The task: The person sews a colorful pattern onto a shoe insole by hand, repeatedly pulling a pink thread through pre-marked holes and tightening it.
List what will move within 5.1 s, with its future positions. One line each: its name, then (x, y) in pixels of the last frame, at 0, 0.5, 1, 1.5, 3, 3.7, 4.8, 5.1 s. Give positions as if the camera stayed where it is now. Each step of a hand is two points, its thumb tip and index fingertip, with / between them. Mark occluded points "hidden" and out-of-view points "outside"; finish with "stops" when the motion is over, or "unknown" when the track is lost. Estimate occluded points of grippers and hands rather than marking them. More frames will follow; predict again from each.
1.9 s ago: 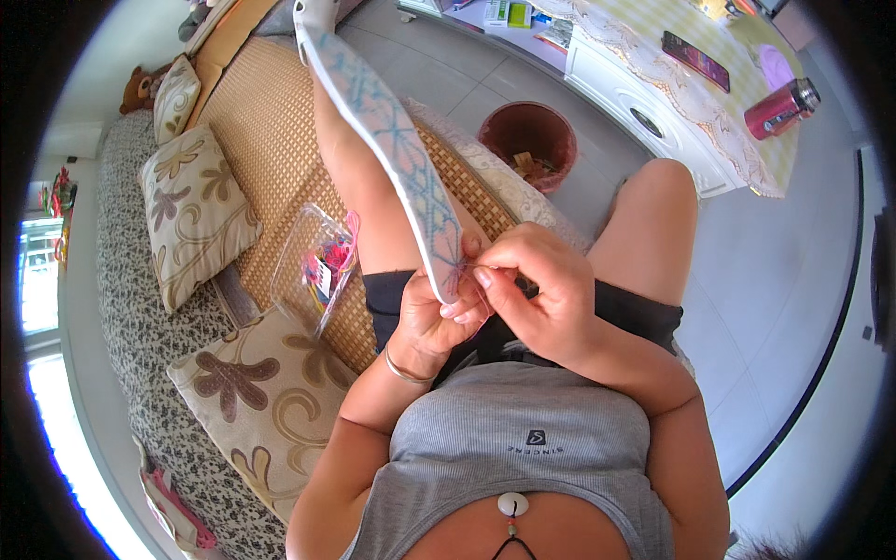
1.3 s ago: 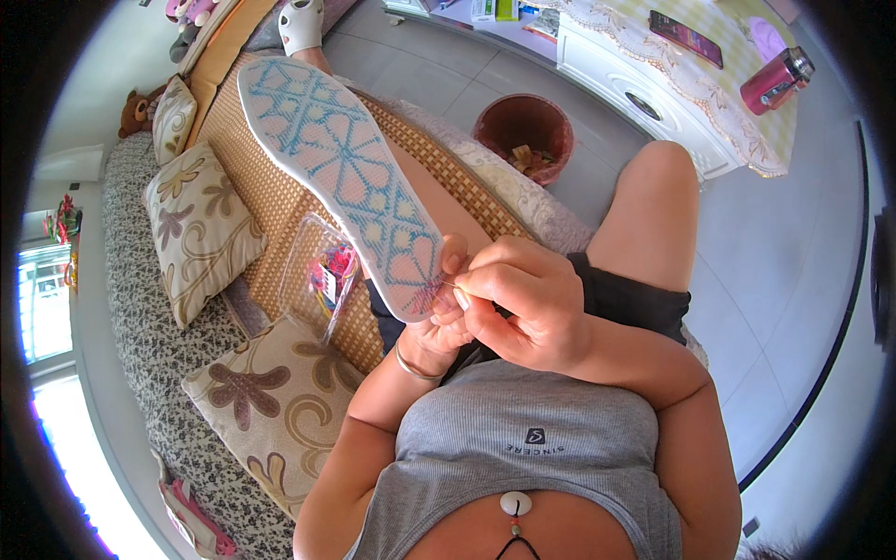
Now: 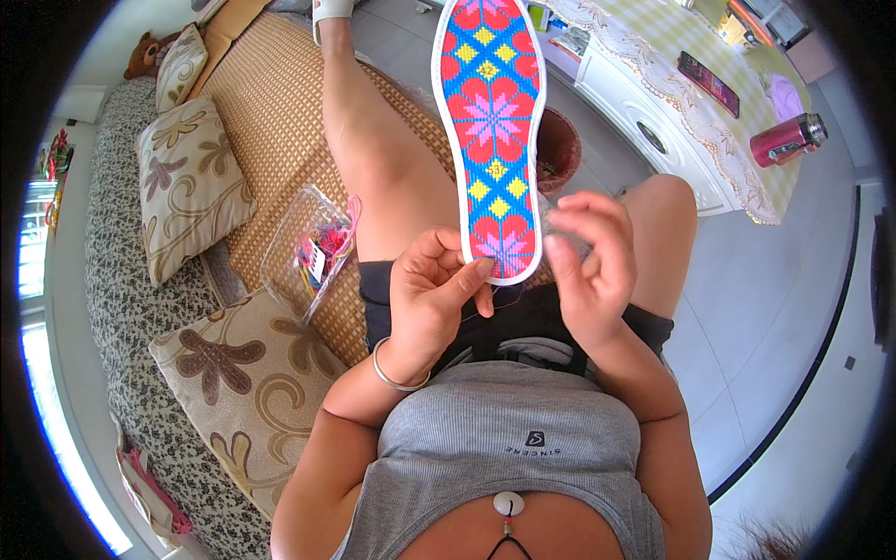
embroidered floral shoe insole: (491, 129) (345, 88) (373, 90) (442, 84) (487, 97) (529, 119) (330, 133) (329, 134)
needle with pink thread: (510, 295) (548, 203) (627, 224) (504, 240) (498, 243) hidden (425, 257) (424, 255)
left hand: (483, 262)/(480, 249) (368, 200)/(359, 199) (405, 197)/(399, 194) (473, 239)/(460, 224) (486, 246)/(475, 237) (497, 277)/(491, 256) (398, 225)/(429, 216) (395, 224)/(428, 216)
right hand: (550, 242)/(558, 219) (774, 263)/(779, 224) (839, 274)/(841, 255) (520, 247)/(523, 234) (506, 252)/(517, 243) (532, 200)/(518, 211) (455, 256)/(450, 249) (455, 256)/(449, 249)

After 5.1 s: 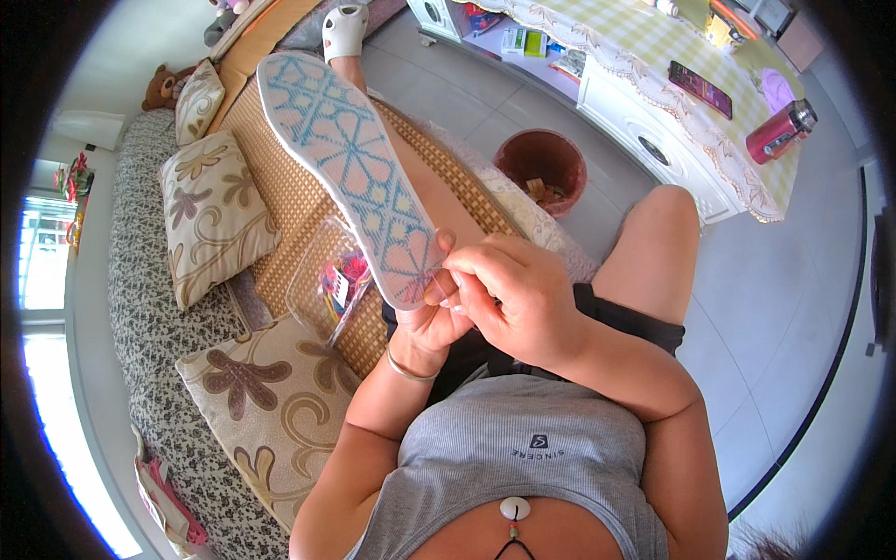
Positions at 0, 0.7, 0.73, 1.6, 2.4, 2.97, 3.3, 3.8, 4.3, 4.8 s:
embroidered floral shoe insole: (350, 168) (372, 163) (386, 158) (480, 127) (390, 122) (454, 120) (456, 122) (473, 126) (394, 131) (545, 149)
needle with pink thread: (437, 270) (454, 268) (460, 267) (476, 263) (486, 255) (492, 250) (492, 252) (485, 255) (503, 298) (512, 264)
left hand: (411, 246)/(440, 238) (419, 257)/(450, 239) (430, 262)/(453, 241) (472, 262)/(461, 249) (419, 231)/(410, 216) (473, 259)/(459, 236) (472, 261)/(459, 241) (481, 263)/(469, 255) (448, 254)/(438, 237) (469, 278)/(462, 253)
right hand: (464, 271)/(459, 264) (477, 273)/(477, 267) (477, 273)/(477, 266) (497, 281)/(494, 270) (764, 216)/(760, 191) (516, 256)/(511, 250) (520, 261)/(512, 251) (496, 269)/(505, 265) (538, 233)/(538, 219) (612, 161)/(599, 159)

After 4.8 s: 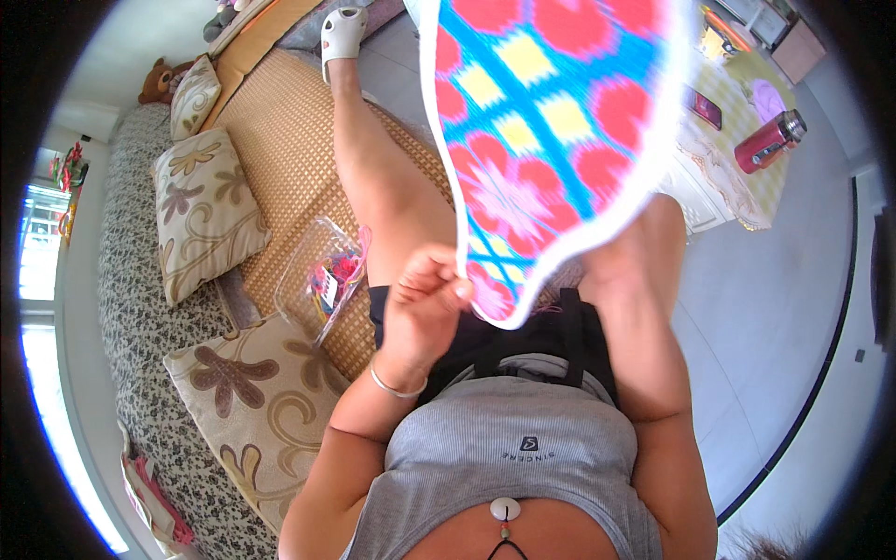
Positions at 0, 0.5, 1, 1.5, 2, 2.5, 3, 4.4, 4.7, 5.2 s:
embroidered floral shoe insole: (539, 154) (256, 180) (356, 154) (351, 158) (489, 142) (474, 129) (233, 178) (487, 137) (501, 140) (494, 145)
needle with pink thread: (502, 267) (504, 255) (439, 257) (438, 260) (490, 305) (467, 258) (517, 240) (472, 257) (474, 259) (488, 335)
left hand: (460, 277)/(455, 253) (308, 240)/(315, 217) (403, 233)/(440, 229) (403, 238)/(440, 232) (448, 265)/(457, 239) (463, 262)/(449, 244) (274, 238)/(270, 238) (464, 264)/(455, 256) (465, 265)/(457, 254) (472, 281)/(465, 259)
right hand: (604, 168)/(591, 166) (775, 231)/(782, 219) (469, 260)/(463, 250) (464, 271)/(462, 258) (476, 261)/(474, 253) (492, 264)/(487, 247) (847, 272)/(845, 278) (481, 274)/(489, 266) (483, 266)/(497, 262) (527, 227)/(508, 223)

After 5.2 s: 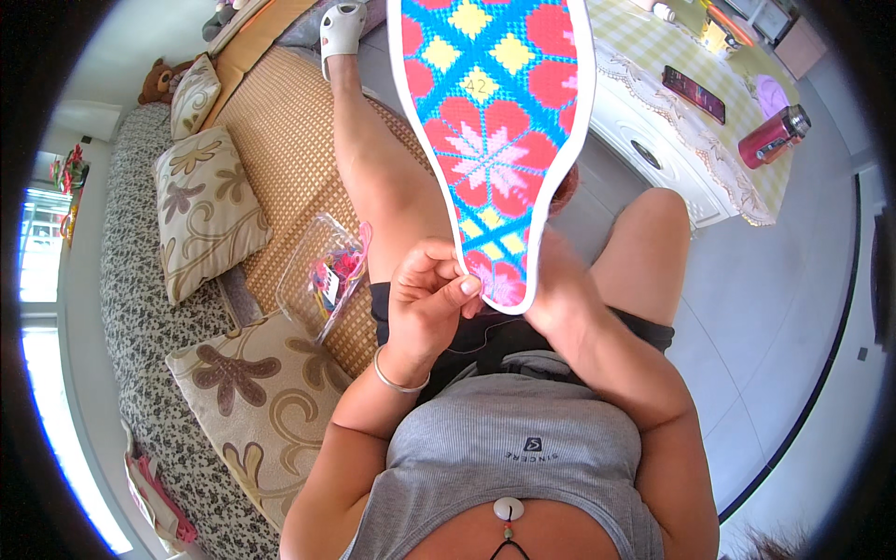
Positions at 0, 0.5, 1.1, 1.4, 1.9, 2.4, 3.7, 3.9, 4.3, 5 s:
embroidered floral shoe insole: (490, 140) (186, 219) (349, 158) (346, 158) (349, 161) (477, 140) (398, 110) (460, 113) (472, 117) (491, 129)
needle with pink thread: (487, 333) (523, 244) (442, 253) (437, 257) (437, 259) (484, 326) (495, 267) (497, 258) (484, 245) (481, 250)
left hand: (470, 278)/(463, 256) (255, 259)/(252, 237) (398, 235)/(434, 224) (394, 237)/(432, 228) (392, 240)/(436, 229) (451, 266)/(452, 241) (407, 222)/(397, 206) (457, 243)/(448, 222) (471, 252)/(460, 229) (474, 258)/(463, 250)
right hand: (525, 222)/(506, 220) (795, 252)/(796, 258) (468, 261)/(470, 252) (461, 267)/(465, 256) (463, 268)/(464, 257) (478, 256)/(474, 248) (715, 198)/(721, 178) (518, 246)/(520, 235) (502, 256)/(505, 244) (491, 267)/(501, 263)

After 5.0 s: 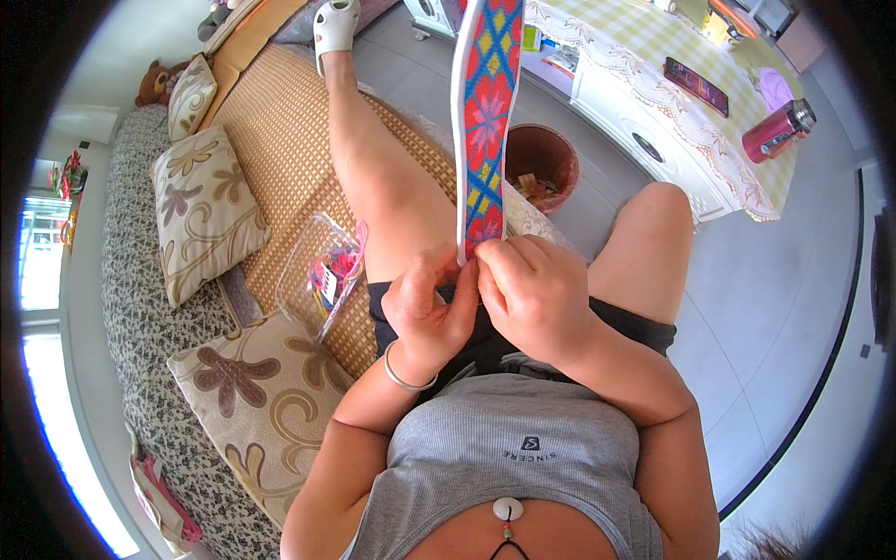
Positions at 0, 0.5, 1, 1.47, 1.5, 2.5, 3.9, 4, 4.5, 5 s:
embroidered floral shoe insole: (484, 126) (418, 117) (441, 132) (226, 181) (243, 172) (334, 165) (475, 129) (389, 121) (335, 134) (441, 124)
needle with pink thread: (475, 252) (489, 292) (523, 217) (520, 248) (520, 253) (425, 272) (446, 278) (498, 238) (577, 243) (469, 254)
left hand: (469, 259)/(456, 252) (442, 257)/(429, 238) (421, 264)/(413, 241) (287, 248)/(286, 218) (300, 245)/(302, 214) (380, 253)/(423, 246) (438, 255)/(433, 241) (391, 240)/(383, 227) (355, 225)/(346, 216) (449, 265)/(439, 241)
right hand: (486, 270)/(496, 266) (522, 237)/(524, 226) (607, 173)/(599, 170) (790, 229)/(793, 217) (775, 220)/(778, 205) (454, 273)/(448, 267) (532, 298)/(516, 293) (710, 227)/(694, 217) (791, 224)/(795, 203) (489, 265)/(488, 253)

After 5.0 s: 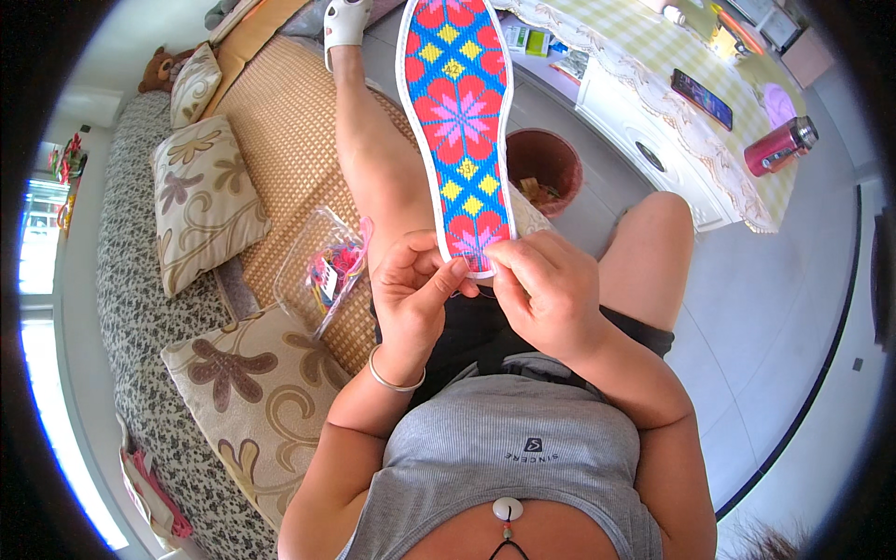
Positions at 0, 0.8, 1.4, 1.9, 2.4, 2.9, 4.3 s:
embroidered floral shoe insole: (458, 123) (497, 140) (456, 136) (373, 123) (347, 127) (375, 150) (477, 138)
needle with pink thread: (482, 253) (472, 262) (493, 292) (552, 208) (517, 229) (454, 269) (483, 291)
left hand: (459, 264)/(450, 239) (470, 272)/(457, 260) (467, 277)/(458, 254) (369, 241)/(369, 224) (371, 232)/(390, 204) (413, 248)/(455, 235) (467, 274)/(456, 250)
right hand: (500, 265)/(500, 253) (488, 281)/(486, 269) (505, 266)/(484, 255) (703, 192)/(699, 180) (740, 214)/(740, 196) (481, 271)/(478, 264) (504, 268)/(502, 249)

